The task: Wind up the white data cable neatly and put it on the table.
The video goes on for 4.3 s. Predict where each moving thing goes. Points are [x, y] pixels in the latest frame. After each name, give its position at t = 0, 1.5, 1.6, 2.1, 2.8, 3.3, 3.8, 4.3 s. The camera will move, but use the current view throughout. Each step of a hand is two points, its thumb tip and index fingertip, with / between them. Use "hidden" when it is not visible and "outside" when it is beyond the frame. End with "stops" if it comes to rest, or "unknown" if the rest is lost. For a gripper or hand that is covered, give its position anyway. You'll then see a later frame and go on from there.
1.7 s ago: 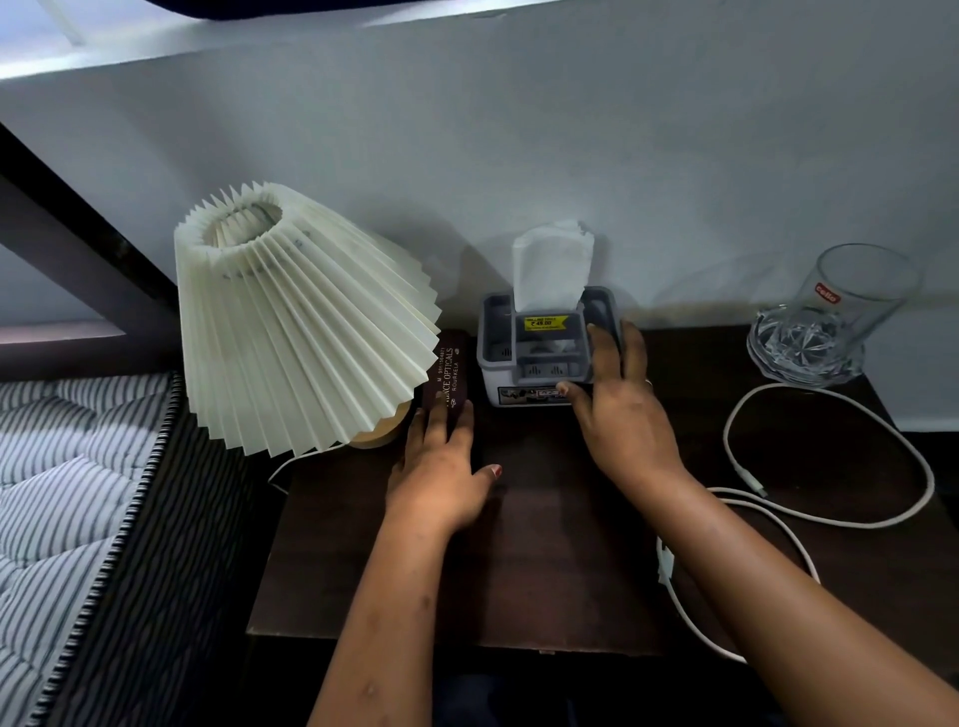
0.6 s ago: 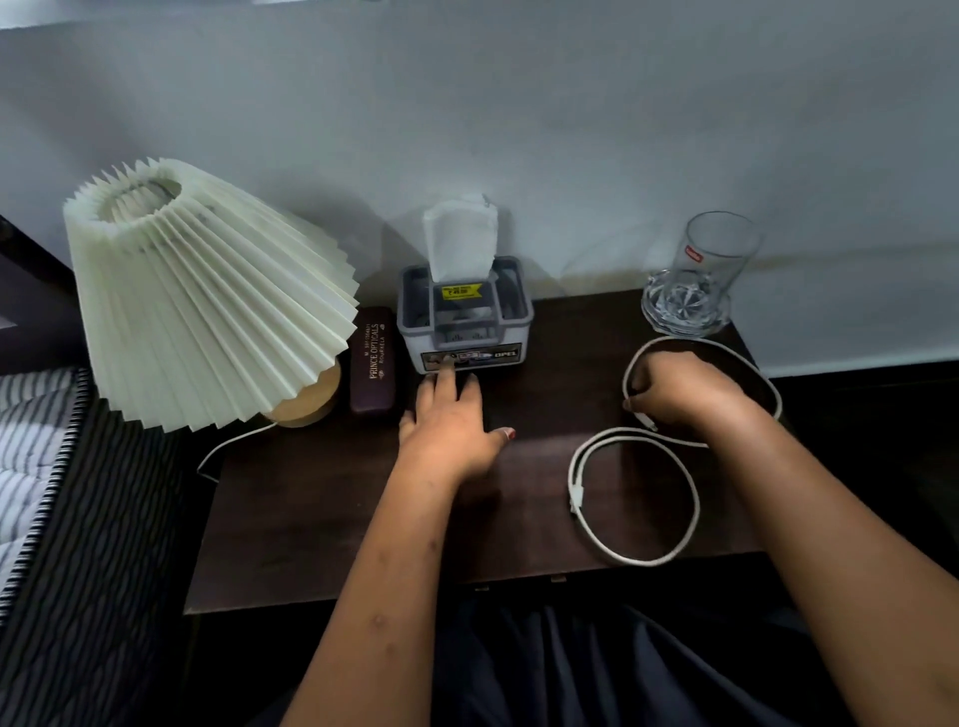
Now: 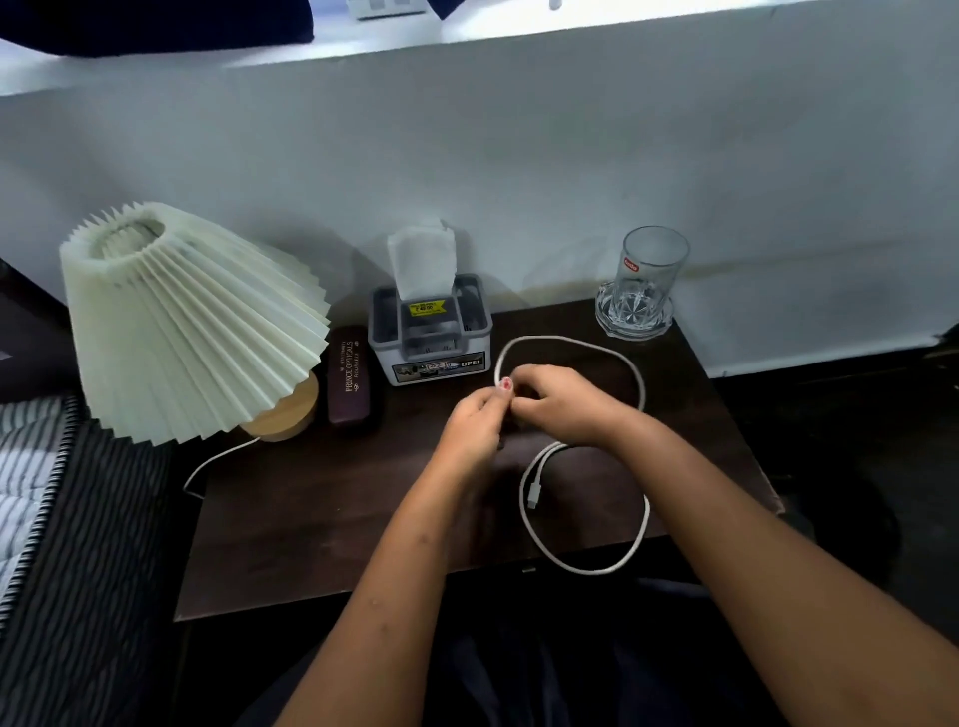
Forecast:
white data cable: [572, 447] [497, 421] [501, 427] [456, 446] [446, 457] [473, 440] [361, 414] [446, 426]
left hand: [508, 381]/[528, 399] [464, 439]/[487, 453] [485, 427]/[520, 469] [410, 364]/[446, 325] [453, 414]/[449, 390] [461, 388]/[538, 386] [330, 364]/[327, 340] [456, 399]/[462, 380]
right hand: [507, 400]/[506, 408] [488, 389]/[504, 390] [503, 372]/[520, 375] [472, 436]/[479, 429] [473, 419]/[477, 416] [489, 391]/[494, 380] [430, 451]/[430, 444] [475, 417]/[474, 413]

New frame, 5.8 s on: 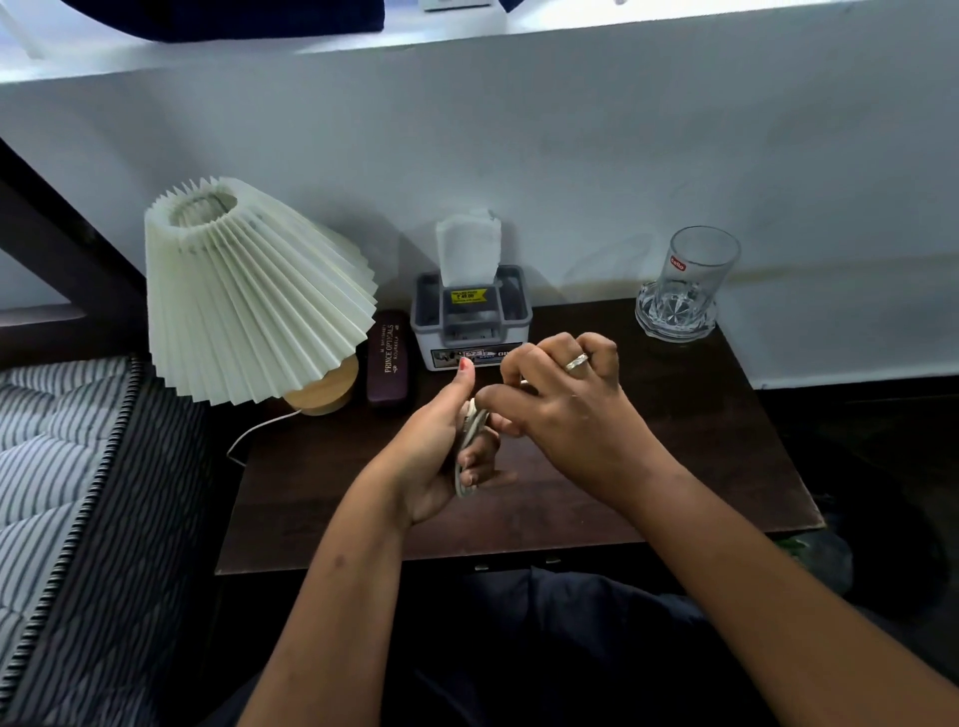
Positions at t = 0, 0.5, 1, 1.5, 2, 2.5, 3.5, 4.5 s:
white data cable: [470, 447] [493, 448] [498, 450] [495, 439] [497, 424] [501, 419] [539, 407] [503, 414]
left hand: [471, 358]/[518, 440] [484, 356]/[515, 443] [509, 368]/[486, 433] [484, 353]/[491, 408] [468, 354]/[495, 384] [475, 348]/[502, 390] [522, 349]/[539, 389] [490, 358]/[507, 374]
right hand: [508, 397]/[493, 402] [497, 376]/[479, 410] [515, 431]/[495, 426] [508, 431]/[494, 375] [493, 378]/[477, 364] [517, 357]/[514, 357] [597, 319]/[583, 333] [496, 381]/[487, 397]

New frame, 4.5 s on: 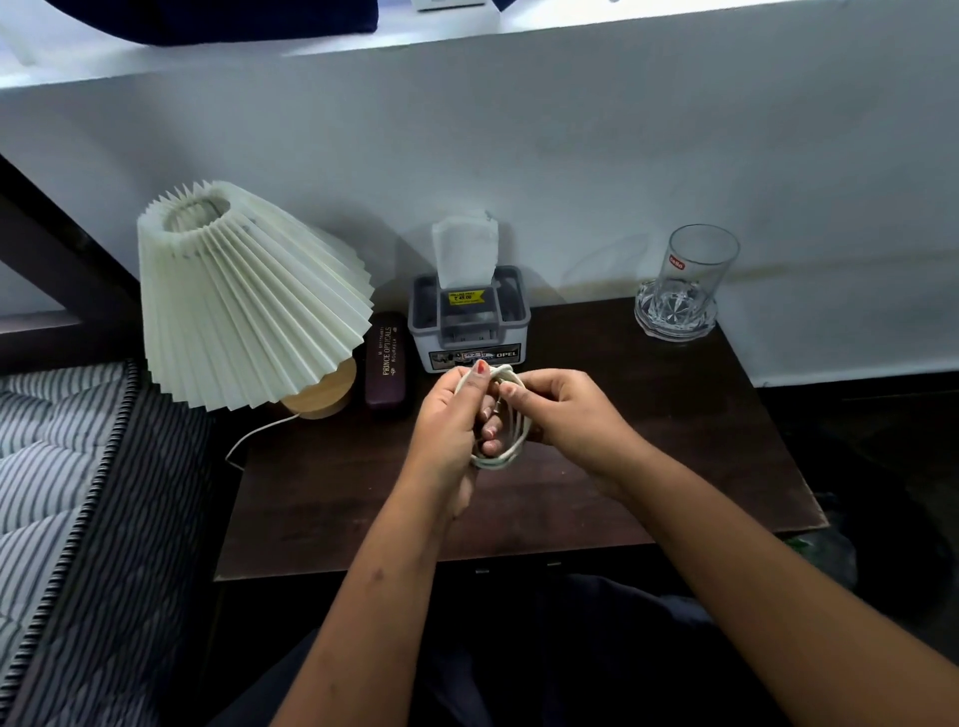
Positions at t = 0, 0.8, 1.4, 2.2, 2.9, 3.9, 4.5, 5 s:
white data cable: [501, 417] [493, 408] [504, 401] [504, 395] [517, 413] [510, 429] [523, 405] [510, 393]
left hand: [487, 361]/[505, 377] [467, 349]/[497, 368] [483, 363]/[501, 363] [470, 375]/[486, 360] [478, 383]/[505, 354] [462, 391]/[492, 398] [484, 373]/[514, 378] [469, 378]/[492, 367]
right hand: [494, 384]/[485, 399] [499, 386]/[505, 342] [505, 390]/[497, 376] [516, 383]/[514, 376] [518, 393]/[509, 400] [527, 415]/[498, 402] [529, 367]/[518, 368] [515, 385]/[528, 354]

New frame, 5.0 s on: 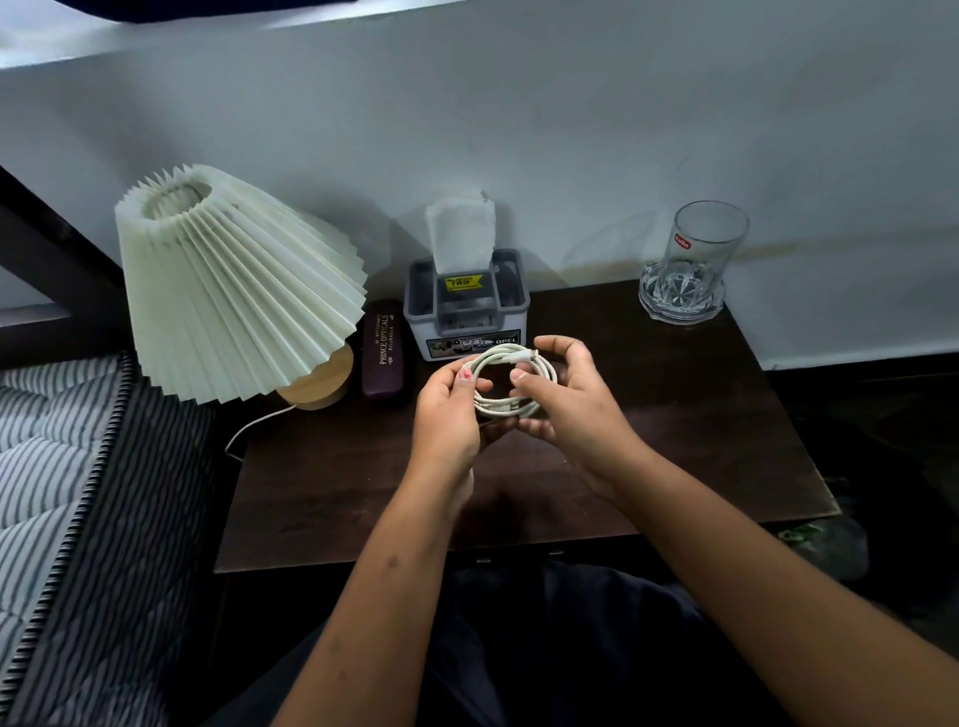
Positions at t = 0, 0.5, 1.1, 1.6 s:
white data cable: [508, 381] [539, 366] [580, 320] [584, 311]
left hand: [465, 366]/[490, 355] [499, 363]/[502, 341] [569, 342]/[581, 326] [570, 356]/[582, 302]
right hand: [513, 373]/[527, 340] [562, 365]/[576, 346] [578, 346]/[594, 301] [589, 349]/[602, 293]

